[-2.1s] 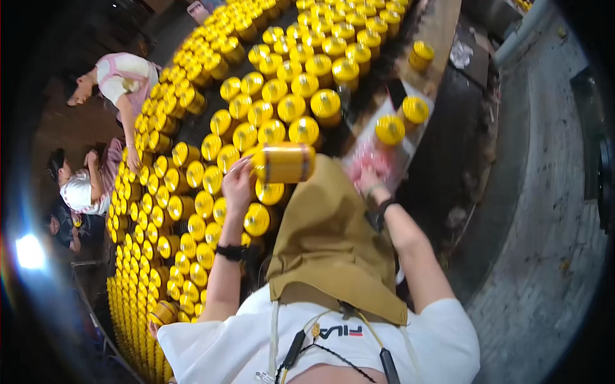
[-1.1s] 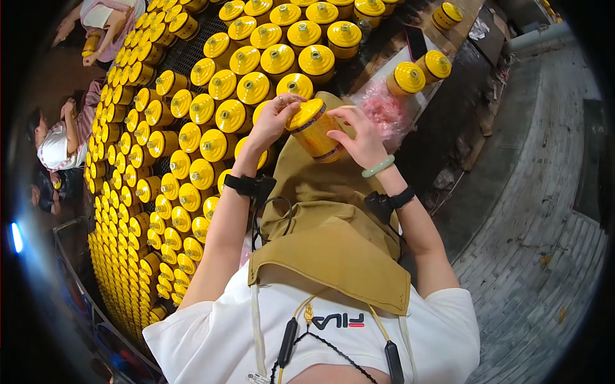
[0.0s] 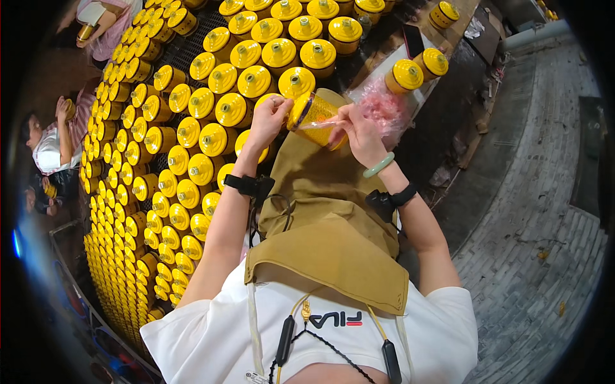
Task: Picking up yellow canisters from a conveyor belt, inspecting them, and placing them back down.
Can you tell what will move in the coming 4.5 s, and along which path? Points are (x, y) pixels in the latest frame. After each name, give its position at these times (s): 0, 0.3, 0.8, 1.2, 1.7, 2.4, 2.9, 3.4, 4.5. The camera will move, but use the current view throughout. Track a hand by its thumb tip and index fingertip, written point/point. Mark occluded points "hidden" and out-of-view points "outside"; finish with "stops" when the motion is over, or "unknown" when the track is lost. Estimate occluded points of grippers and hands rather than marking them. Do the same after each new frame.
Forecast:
yellow lidded canister: (316, 120) (314, 115) (307, 111) (164, 43) (192, 49) stops
yellow lidded canister: hidden hidden hidden hidden (164, 83) (164, 76) (258, 88) (306, 119) (308, 127)
clear pinkish plastic film: (323, 124) (323, 143) (365, 108) (377, 111) hidden hidden hidden hidden hidden
left hand: (289, 102)/(290, 103) (280, 107)/(287, 112) (268, 100)/(275, 103) (144, 56)/(147, 55) (195, 47)/(190, 51) (150, 71)/(149, 76) (225, 71)/(236, 67) (293, 93)/(287, 95) (284, 101)/(277, 111)
right hand: (337, 126)/(338, 122) (348, 152)/(341, 147) (414, 81)/(391, 78) (379, 123)/(389, 113) (391, 140)/(394, 133) (380, 118)/(382, 107) (295, 108)/(296, 87) (318, 129)/(314, 110) (338, 144)/(336, 141)

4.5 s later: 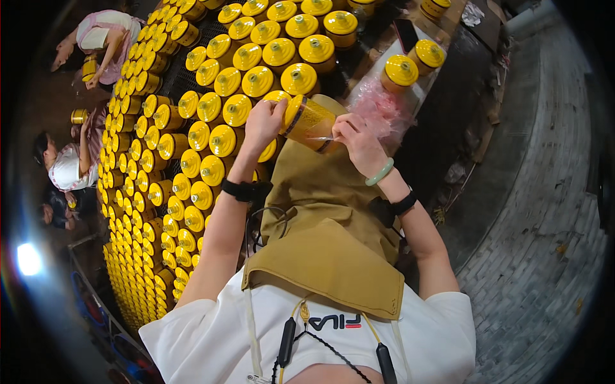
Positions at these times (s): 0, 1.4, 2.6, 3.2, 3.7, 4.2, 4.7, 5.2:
yellow lidded canister: (309, 123) (267, 85) (310, 224) (327, 265) (238, 247) (218, 248) (193, 218) (229, 212)
clear pinkish plastic film: hidden hidden hidden hidden (271, 241) (251, 244) (202, 197) (176, 141)
left hand: (285, 101)/(281, 111) (209, 111)/(213, 102) (284, 266)/(284, 254) (291, 301)/(295, 288) (229, 279)/(234, 266) (219, 277)/(216, 266) (222, 243)/(217, 230) (206, 242)/(210, 233)
right hand: (339, 137)/(337, 134) (388, 133)/(385, 124) (419, 217)/(407, 203) (367, 217)/(359, 208) (275, 252)/(271, 233) (251, 241)/(251, 240) (232, 195)/(232, 196) (189, 102)/(177, 121)

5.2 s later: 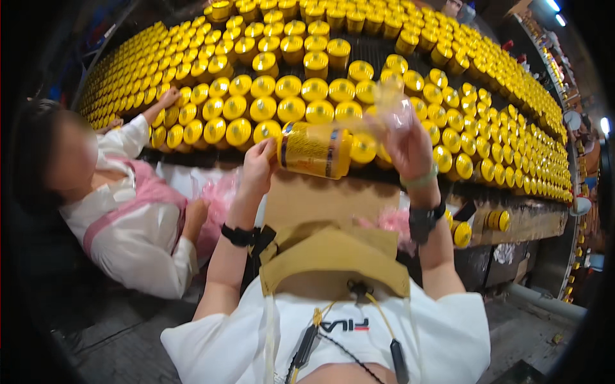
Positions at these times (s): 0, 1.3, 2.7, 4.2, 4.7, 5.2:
yellow lidded canister: (313, 150) hidden (288, 73) stops
yellow lidded canister: (316, 64) (316, 64) (327, 135) (315, 149) (309, 121) (318, 140)
clear pinkish plastic film: (389, 108) (355, 217) (349, 207) stops
clear pinkish plastic film: hidden hidden hidden (317, 129) (331, 145) (362, 103)
left hand: (272, 136)/(280, 137) (306, 63)/(303, 59) (304, 105)/(310, 108) (281, 119)/(285, 123) (257, 112)/(272, 118) (263, 124)/(271, 128)
right hand: (414, 111)/(401, 104) (352, 218)/(354, 214) (336, 145)/(339, 118) (326, 151)/(327, 141) (340, 167)/(328, 157) (424, 109)/(407, 90)

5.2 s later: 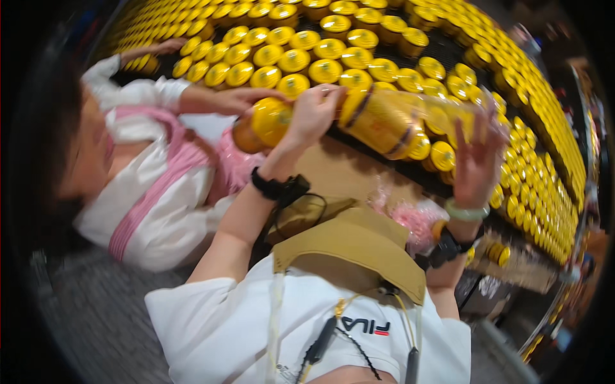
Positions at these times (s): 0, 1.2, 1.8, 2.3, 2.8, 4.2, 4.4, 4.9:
yellow lidded canister: (379, 121) (349, 117) (333, 114) (318, 118) (314, 76) (400, 57) stops
yellow lidded canister: (388, 28) (388, 28) (388, 28) (388, 28) (388, 28) (388, 28) (388, 28) (410, 39)
clear pinkish plastic film: (452, 109) (414, 152) (401, 147) (490, 154) (492, 174) hidden hidden hidden
left hand: (338, 89)/(343, 95) (310, 91)/(320, 90) (284, 86)/(296, 84) (275, 86)/(291, 85) (272, 58)/(283, 56) (413, 40)/(411, 36) (412, 38)/(410, 35) (403, 22)/(403, 20)
right hand: (504, 142)/(497, 119) (435, 149)/(452, 136) (421, 152)/(421, 148) (508, 169)/(507, 163) (488, 165)/(493, 165) (407, 180)/(419, 169) (424, 174)/(428, 166) (420, 163)/(422, 159)

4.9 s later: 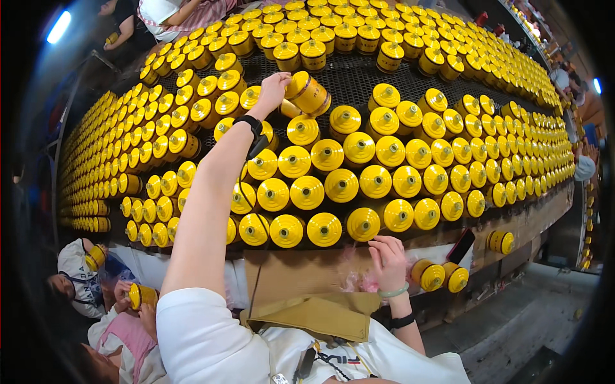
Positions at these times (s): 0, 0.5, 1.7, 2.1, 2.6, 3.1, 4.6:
yellow lidded canister: (307, 93) (298, 82) (259, 299) (259, 309) (257, 302) (263, 304) (203, 218)
clear pinkish plastic film: hidden hidden hidden hidden hidden (260, 318) (338, 252)
left hand: (289, 80)/(289, 77) (269, 77)/(272, 77) (212, 294)/(224, 286) (221, 298)/(227, 293) (220, 296)/(227, 287) (217, 288)/(230, 284) (155, 234)/(158, 227)
right hand: (374, 250)/(375, 245) (363, 250)/(364, 243) (272, 322)/(273, 296) (259, 337)/(250, 331) (269, 318)/(263, 318) (278, 314)/(276, 318) (354, 286)/(351, 284)

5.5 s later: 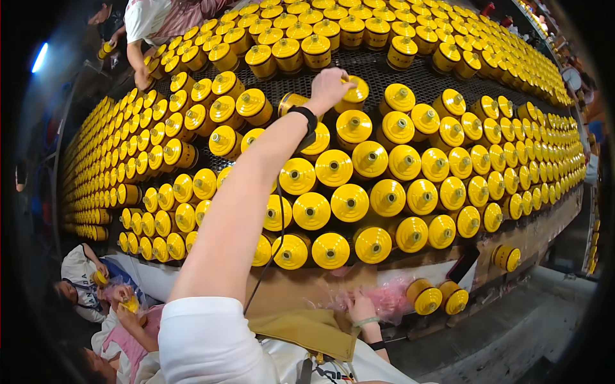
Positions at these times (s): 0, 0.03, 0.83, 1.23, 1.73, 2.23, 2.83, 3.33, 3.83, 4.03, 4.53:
yellow lidded canister: (351, 93) (356, 94) (376, 86) (376, 86) (366, 82) (343, 78) (205, 345) stops
yellow lidded canister: (293, 105) (293, 105) (311, 112) (303, 87) (157, 221) (172, 237) (198, 238) (218, 315) (219, 347) (222, 354) (222, 352)
left hand: (343, 81)/(335, 81) (343, 77)/(335, 78) (282, 93)/(280, 99) (282, 66)/(284, 65) (115, 202)/(116, 202) (135, 228)/(137, 228) (159, 239)/(161, 238) (163, 304)/(151, 296) (183, 331)/(190, 329) (188, 340)/(196, 334) (189, 338)/(194, 335)
right hand: (346, 299)/(348, 293) (346, 300)/(349, 294) (339, 294)/(342, 284) (411, 106)/(410, 102) (375, 62)/(386, 66) (361, 64)/(368, 65) (320, 121)/(319, 105) (245, 339)/(240, 282) (230, 366)/(220, 353) (225, 371)/(212, 368) (229, 367)/(218, 366)

